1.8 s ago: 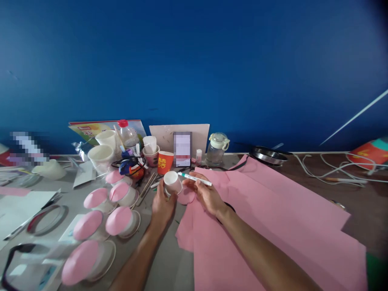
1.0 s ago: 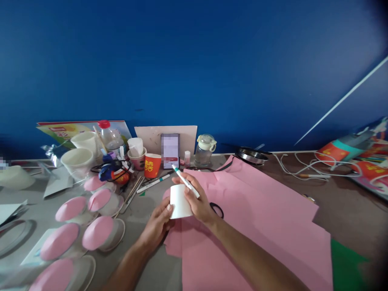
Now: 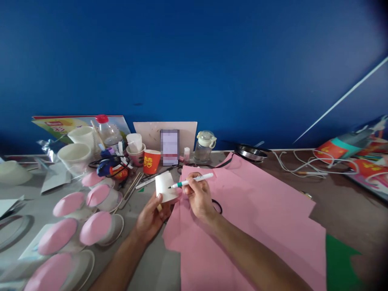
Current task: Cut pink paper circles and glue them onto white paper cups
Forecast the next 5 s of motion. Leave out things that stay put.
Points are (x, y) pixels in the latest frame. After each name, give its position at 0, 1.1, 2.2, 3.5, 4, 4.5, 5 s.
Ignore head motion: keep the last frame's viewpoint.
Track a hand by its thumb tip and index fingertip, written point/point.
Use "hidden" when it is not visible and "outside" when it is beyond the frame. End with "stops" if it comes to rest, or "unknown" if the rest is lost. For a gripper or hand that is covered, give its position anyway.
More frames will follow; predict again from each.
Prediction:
right hand: (188, 177)/(188, 181) (185, 180)/(185, 184) (184, 182)/(185, 189) (183, 184)/(183, 189) stops

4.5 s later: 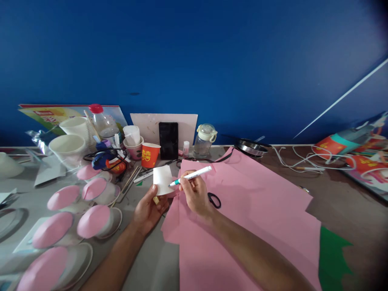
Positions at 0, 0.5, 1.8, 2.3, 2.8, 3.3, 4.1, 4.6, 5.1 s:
left hand: (160, 185)/(162, 187) (160, 186)/(161, 186) (160, 185)/(162, 187) (160, 185)/(163, 187) (157, 185)/(161, 186) (156, 183)/(161, 186) (155, 183)/(160, 183) (152, 182)/(160, 184) (158, 185)/(167, 187)
right hand: (182, 178)/(182, 184) (181, 178)/(181, 183) (178, 182)/(179, 186) (180, 179)/(180, 182) (182, 177)/(182, 180) (183, 176)/(182, 179) (183, 176)/(182, 180) (186, 173)/(185, 177) (188, 170)/(184, 163)

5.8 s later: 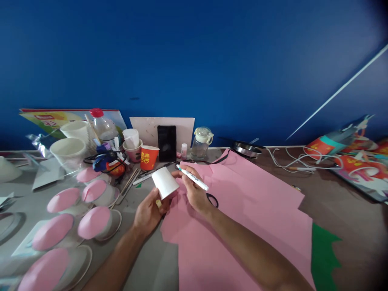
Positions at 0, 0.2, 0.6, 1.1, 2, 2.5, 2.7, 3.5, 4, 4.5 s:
white marker with teal band: (193, 178) (191, 181) (191, 182) (196, 179) (195, 185) stops
left hand: (160, 187)/(167, 191) (159, 185)/(165, 192) (154, 190)/(168, 191) (171, 196)/(169, 182) (175, 201)/(173, 184) (175, 201)/(173, 185) (175, 201)/(173, 184) (171, 198)/(173, 184) (173, 198)/(172, 183) (175, 199)/(172, 182)
right hand: (184, 175)/(180, 168) (182, 177)/(179, 169) (182, 178)/(178, 170) (186, 175)/(181, 168) (183, 180)/(180, 179) (182, 180)/(179, 180) (183, 179)/(180, 179) (185, 176)/(182, 177) (183, 179)/(180, 179) (182, 178)/(179, 179)

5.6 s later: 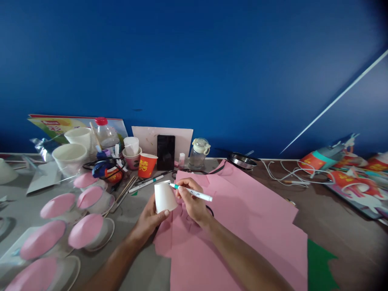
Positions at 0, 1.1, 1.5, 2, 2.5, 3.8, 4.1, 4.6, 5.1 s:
white marker with teal band: (192, 192) (193, 190) (190, 192) (193, 190) (194, 189) (183, 195) (177, 199) stops
left hand: (170, 209)/(168, 191) (164, 207)/(168, 190) (166, 209)/(169, 190) (165, 210)/(169, 191) (165, 211)/(170, 196) (163, 205)/(161, 182) (162, 201)/(162, 186) (164, 200)/(164, 190) (167, 204)/(164, 188)
right hand: (179, 187)/(177, 188) (181, 185)/(179, 187) (179, 188)/(176, 189) (181, 186)/(178, 187) (182, 184)/(179, 185) (166, 196)/(174, 176) (161, 200)/(168, 181) (166, 198)/(167, 183) (165, 198)/(168, 183)

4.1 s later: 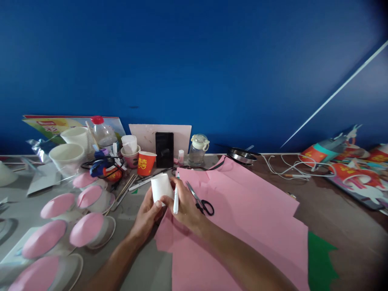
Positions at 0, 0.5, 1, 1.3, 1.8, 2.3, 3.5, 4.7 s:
white marker with teal band: (176, 196) (177, 196) (177, 196) (191, 191) (189, 193) (188, 194) (189, 192) (191, 188)
right hand: (161, 197)/(167, 178) (165, 195)/(166, 180) (165, 195)/(168, 180) (181, 185)/(178, 168) (177, 186)/(172, 182) (175, 189)/(170, 186) (175, 187)/(170, 185) (178, 184)/(174, 183)

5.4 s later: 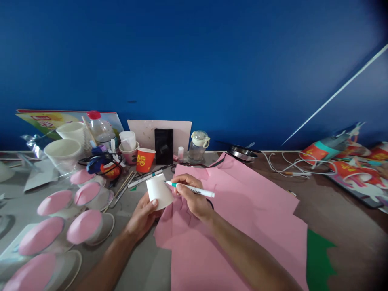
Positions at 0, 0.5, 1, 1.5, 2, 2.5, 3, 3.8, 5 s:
white paper cup: (159, 192) (159, 192) (160, 193) (160, 194) (160, 192) (160, 191) (164, 184) (159, 189) (160, 190)
white marker with teal band: (191, 188) (189, 188) (190, 189) (191, 187) (196, 180) (183, 186) (182, 189) (191, 188) (188, 190)
right hand: (176, 185)/(172, 184) (175, 185)/(171, 184) (176, 185)/(172, 184) (177, 184)/(173, 182) (184, 173)/(178, 169) (167, 191)/(167, 175) (166, 190)/(175, 167) (183, 183)/(173, 174) (173, 187)/(168, 187)

